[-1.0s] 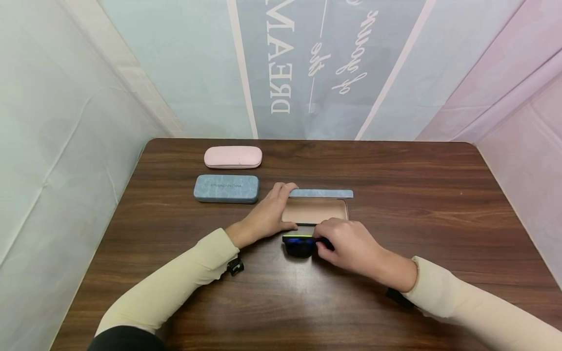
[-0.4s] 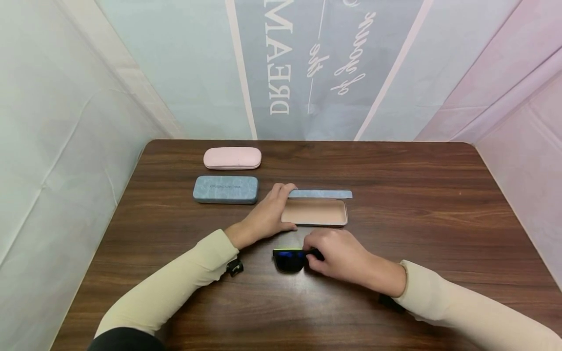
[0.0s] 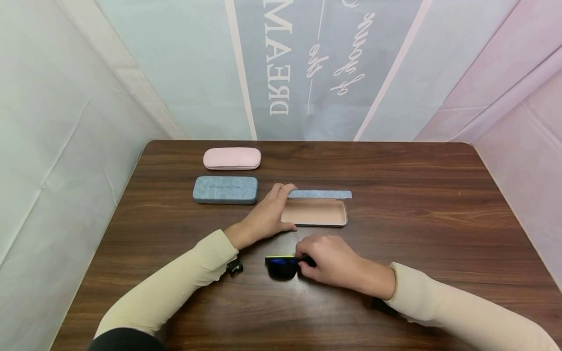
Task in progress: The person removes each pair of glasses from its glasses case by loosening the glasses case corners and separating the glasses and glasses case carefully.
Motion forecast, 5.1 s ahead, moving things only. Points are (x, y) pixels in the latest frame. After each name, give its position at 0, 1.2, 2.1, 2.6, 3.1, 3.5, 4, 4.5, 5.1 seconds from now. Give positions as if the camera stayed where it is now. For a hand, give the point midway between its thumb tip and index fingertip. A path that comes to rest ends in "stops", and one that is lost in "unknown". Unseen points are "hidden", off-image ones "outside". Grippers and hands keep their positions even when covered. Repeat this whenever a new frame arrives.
black sunglasses with neon green arms: (297, 265) (286, 270) (278, 276) (278, 277) (278, 277) (279, 277) stops
right hand: (305, 266) (292, 270) (284, 277) (283, 278) (283, 278) (283, 278) (282, 277) (281, 274) (282, 271)

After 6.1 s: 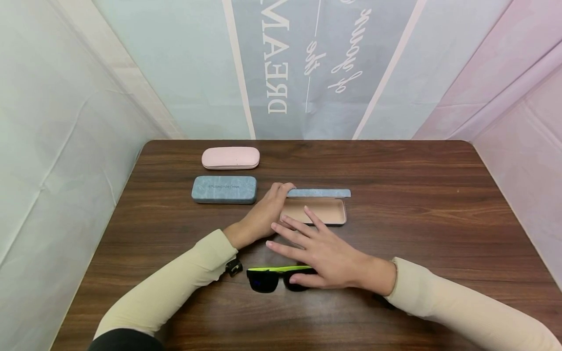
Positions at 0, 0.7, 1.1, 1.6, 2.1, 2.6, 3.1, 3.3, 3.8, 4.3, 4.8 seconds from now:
right hand: (283, 266) (288, 245) (296, 227) (303, 210) (312, 198) (324, 185) (331, 182) (334, 181) (335, 186) stops

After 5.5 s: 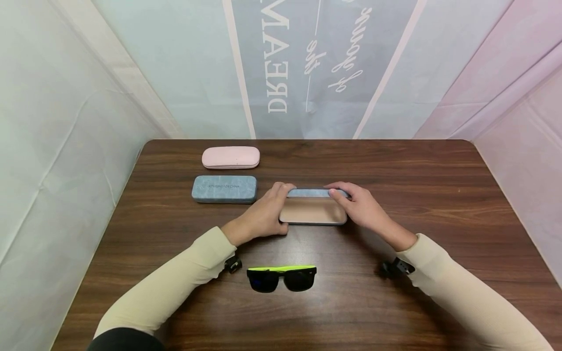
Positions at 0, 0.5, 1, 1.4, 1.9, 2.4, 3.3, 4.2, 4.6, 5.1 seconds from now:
right hand: (333, 190) (332, 192) (332, 194) (331, 196) (331, 198) (332, 199) (332, 201) (331, 215) stops

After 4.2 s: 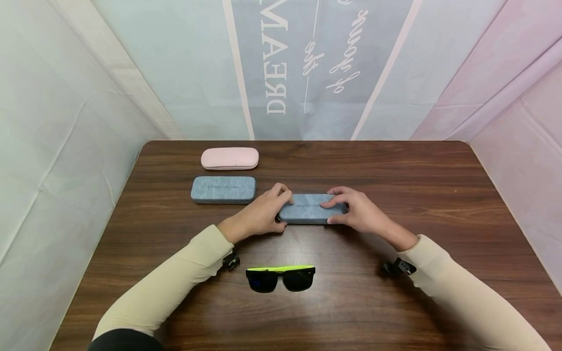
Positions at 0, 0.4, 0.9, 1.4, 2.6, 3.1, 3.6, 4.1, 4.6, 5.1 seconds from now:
blue glasses case: (313, 209) (313, 209) (313, 209) (312, 209) (313, 210) (312, 209) (315, 207) (321, 197) (328, 187) (338, 180)
left hand: (294, 215) (294, 217) (294, 217) (294, 216) (296, 215) (296, 215) (299, 213) (305, 200) (311, 186) (322, 179)
right hand: (330, 215) (330, 217) (330, 218) (329, 219) (329, 212) (329, 210) (333, 207) (340, 198) (347, 187) (358, 179)

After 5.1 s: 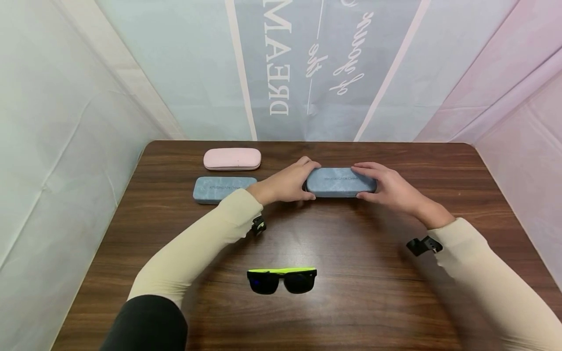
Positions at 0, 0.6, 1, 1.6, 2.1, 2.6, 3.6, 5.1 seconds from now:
blue glasses case: (341, 182) (348, 175) (352, 172) (358, 167) stops
left hand: (324, 181) (331, 174) (336, 170) (343, 165) (347, 163) (347, 160) (347, 159) (356, 155)
right hand: (361, 182) (368, 176) (371, 171) (377, 166) (379, 165) (380, 163) stops

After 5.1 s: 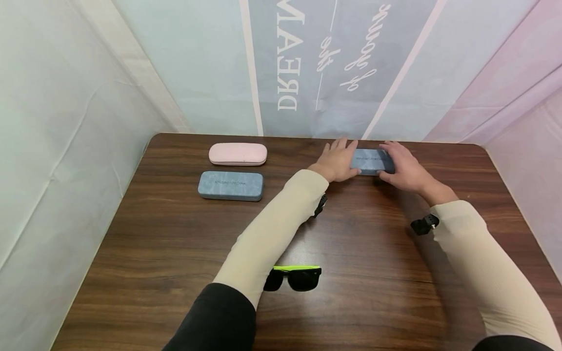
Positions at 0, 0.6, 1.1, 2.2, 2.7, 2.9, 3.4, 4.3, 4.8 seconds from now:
left hand: (365, 154) (362, 148) (357, 152) (349, 170) (347, 177) unknown
right hand: (386, 158) (381, 155) (376, 157) (370, 168) (365, 174) (362, 175) (356, 176) (343, 178) unknown

